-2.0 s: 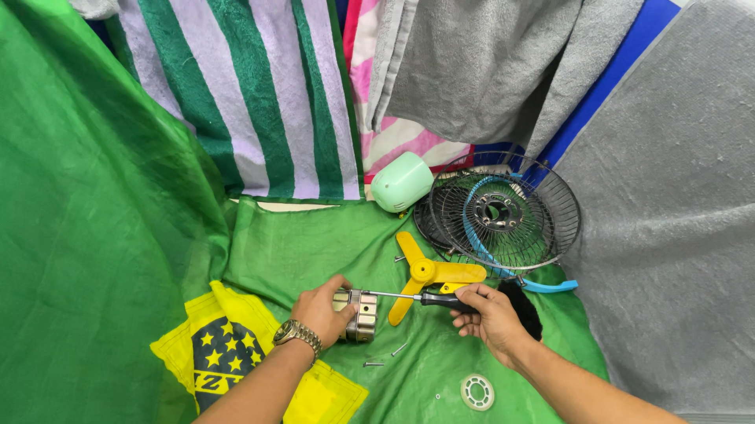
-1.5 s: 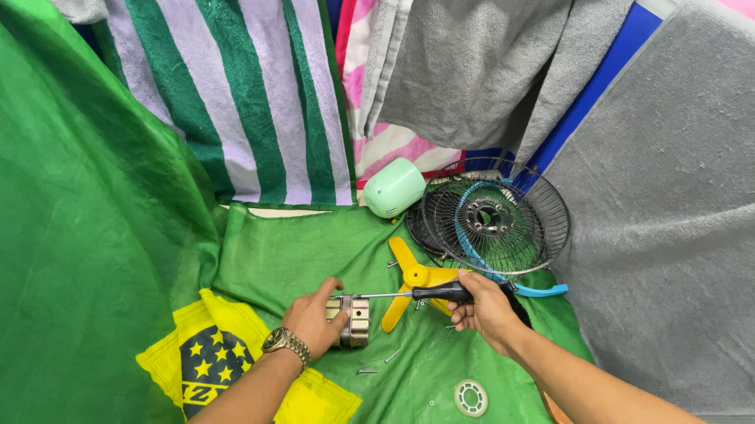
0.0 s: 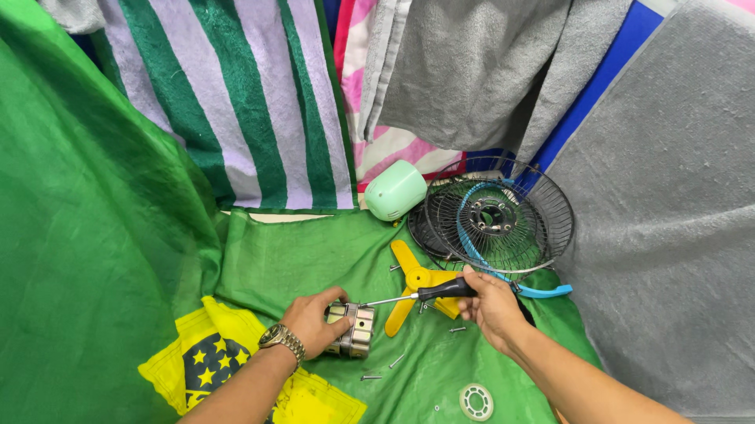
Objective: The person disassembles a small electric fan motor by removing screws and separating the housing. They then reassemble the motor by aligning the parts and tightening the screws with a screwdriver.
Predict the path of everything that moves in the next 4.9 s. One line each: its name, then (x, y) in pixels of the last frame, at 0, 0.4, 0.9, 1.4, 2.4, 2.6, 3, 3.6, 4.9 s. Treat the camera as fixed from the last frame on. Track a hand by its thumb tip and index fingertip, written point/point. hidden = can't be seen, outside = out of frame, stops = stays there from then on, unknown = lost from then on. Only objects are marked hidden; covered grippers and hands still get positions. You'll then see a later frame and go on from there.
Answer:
black-handled screwdriver: (421, 294) (423, 306) (423, 311) (422, 307) (425, 309) (425, 312) (426, 303) (426, 309) (424, 311)
right hand: (467, 268)/(459, 281) (474, 298)/(461, 290) (468, 294)/(465, 292) (470, 289)/(461, 292) (472, 296)/(466, 284) (473, 286)/(464, 287) (467, 285)/(466, 280) (472, 294)/(467, 289) (471, 293)/(466, 291)

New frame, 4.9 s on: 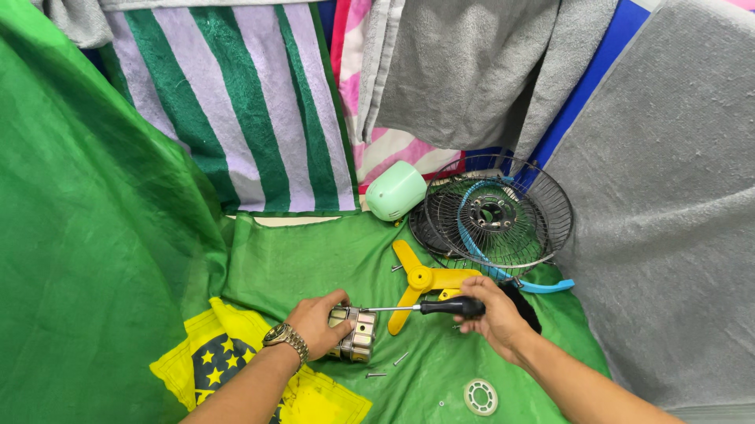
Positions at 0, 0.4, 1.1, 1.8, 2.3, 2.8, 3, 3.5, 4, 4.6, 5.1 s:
right hand: (470, 289)/(465, 287) (468, 282)/(462, 286) (466, 284)/(458, 292) (472, 279)/(463, 284) (466, 284)/(465, 276) (463, 275)/(452, 285) (464, 287)/(459, 280) (460, 272)/(453, 282) (460, 281)/(454, 279) stops

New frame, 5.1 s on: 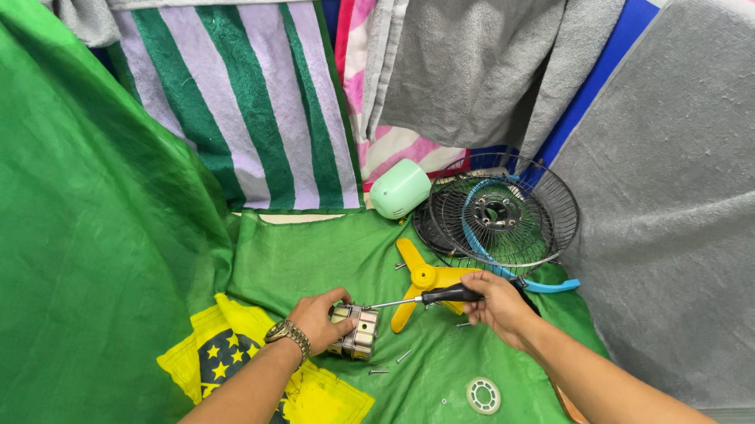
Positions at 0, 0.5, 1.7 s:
right hand: (471, 277)/(463, 283) (470, 296)/(461, 291) (467, 297)/(461, 299)

